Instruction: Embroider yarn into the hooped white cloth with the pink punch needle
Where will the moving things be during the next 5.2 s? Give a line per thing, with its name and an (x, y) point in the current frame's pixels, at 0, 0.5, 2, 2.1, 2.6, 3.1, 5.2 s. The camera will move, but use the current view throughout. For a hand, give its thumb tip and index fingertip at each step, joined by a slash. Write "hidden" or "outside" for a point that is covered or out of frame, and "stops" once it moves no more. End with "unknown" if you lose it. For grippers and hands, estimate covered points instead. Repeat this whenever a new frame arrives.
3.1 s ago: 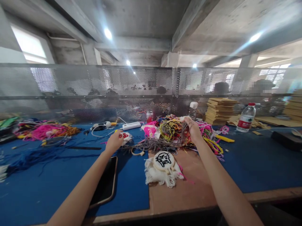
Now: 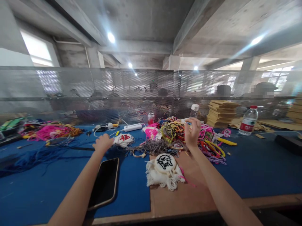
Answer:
single grey yarn strand: hidden hidden (112, 136) (100, 134) (112, 131) hidden (134, 146)
left hand: (113, 137)/(111, 136) (141, 145)/(144, 142) (108, 130)/(103, 132) (93, 131)/(89, 131) (109, 134)/(110, 131) (140, 145)/(141, 142) (132, 148)/(133, 147)
right hand: (186, 124)/(184, 123) (162, 145)/(158, 142) (163, 143)/(162, 142) (165, 143)/(164, 141) (166, 143)/(164, 141) (163, 142)/(162, 141) unknown

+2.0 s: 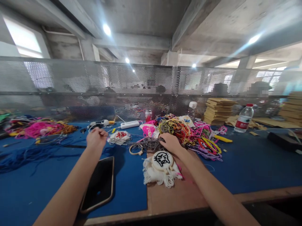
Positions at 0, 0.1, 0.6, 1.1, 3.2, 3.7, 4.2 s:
grey yarn bundle: (151, 144) (151, 144) (152, 145) (151, 145) (149, 136) stops
red and yellow scissors: hidden hidden hidden hidden hidden (256, 134) (197, 135)
single grey yarn strand: (107, 134) (94, 132) (107, 129) hidden (130, 143) (126, 142) (126, 141)
left hand: (103, 128)/(98, 130) (86, 128)/(81, 128) (104, 132)/(105, 129) (137, 143)/(137, 140) (128, 146)/(130, 145) (125, 143)/(126, 144) (124, 141)/(124, 144)

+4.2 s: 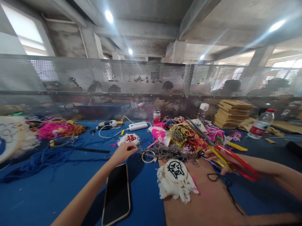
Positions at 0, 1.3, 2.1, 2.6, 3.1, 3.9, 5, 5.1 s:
red and yellow scissors: (222, 154) (205, 142) (181, 147) (175, 154) (187, 150) stops
single grey yarn strand: (138, 148) (139, 143) (135, 142) (141, 149) (148, 151) (146, 129) (145, 139) (144, 141)
left hand: (137, 149)/(137, 152) (137, 147)/(138, 147) (132, 144)/(133, 142) (139, 147)/(141, 150) (147, 152)/(148, 154) (130, 140)/(130, 143) (132, 142)/(132, 144) (133, 142)/(133, 145)
right hand: (220, 156)/(215, 159) (202, 147)/(200, 149) (177, 147)/(181, 146) (176, 152)/(176, 149) (150, 151)/(151, 155) (164, 115)/(161, 114) (157, 130)/(160, 131) (154, 138)/(158, 139)

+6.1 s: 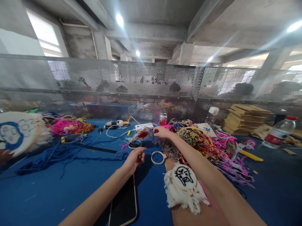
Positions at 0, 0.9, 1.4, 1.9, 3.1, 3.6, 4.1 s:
small white cloth with red character: (143, 133) (151, 150) (151, 152) (151, 149) stops
single grey yarn strand: (147, 138) (147, 123) (147, 122) (149, 129) hidden hidden hidden
left hand: (145, 149)/(145, 150) (146, 147)/(145, 151) (147, 146)/(146, 149) (150, 153)/(150, 158) (150, 149)/(148, 152) (156, 156)/(154, 160) (157, 159)/(155, 162)
right hand: (155, 135)/(153, 135) (148, 99)/(148, 101) (147, 97)/(147, 98) (153, 105)/(154, 102) (228, 215)/(215, 195) (194, 203)/(185, 185) (189, 174)/(185, 171)

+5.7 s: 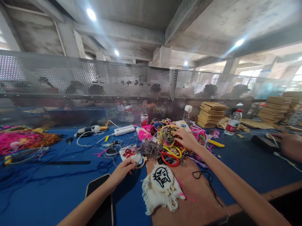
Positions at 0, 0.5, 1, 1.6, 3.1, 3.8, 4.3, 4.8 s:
multicoloured yarn tangle: (172, 136) (173, 136) (175, 134) (172, 137) (180, 134) (180, 129) stops
left hand: (137, 163)/(135, 167) (136, 164)/(135, 167) (137, 164)/(136, 168) (137, 164)/(135, 168) (135, 167)/(135, 171) stops
right hand: (175, 138)/(174, 137) (181, 125)/(179, 127) (189, 112)/(188, 113) (178, 143)/(172, 137) (178, 113)/(182, 115) (160, 143)/(158, 144) (156, 142)/(157, 140) (157, 132)/(157, 133)

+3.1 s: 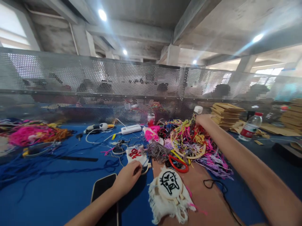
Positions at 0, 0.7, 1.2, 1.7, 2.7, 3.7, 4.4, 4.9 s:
single grey yarn strand: hidden hidden hidden hidden hidden (152, 161) (153, 163) (147, 167)
left hand: (141, 168)/(141, 172) (141, 169)/(141, 174) (141, 170)/(141, 174) (141, 170)/(141, 174) (143, 164)/(143, 168) (145, 154)/(150, 151) (154, 153)/(155, 156) (148, 156)/(149, 158)
right hand: (188, 113)/(192, 115) (168, 144)/(165, 145) (163, 142)/(164, 140) (164, 132)/(164, 133) (192, 141)/(192, 143) (155, 173)/(155, 173) (162, 152)/(159, 161) (155, 164)/(148, 175)

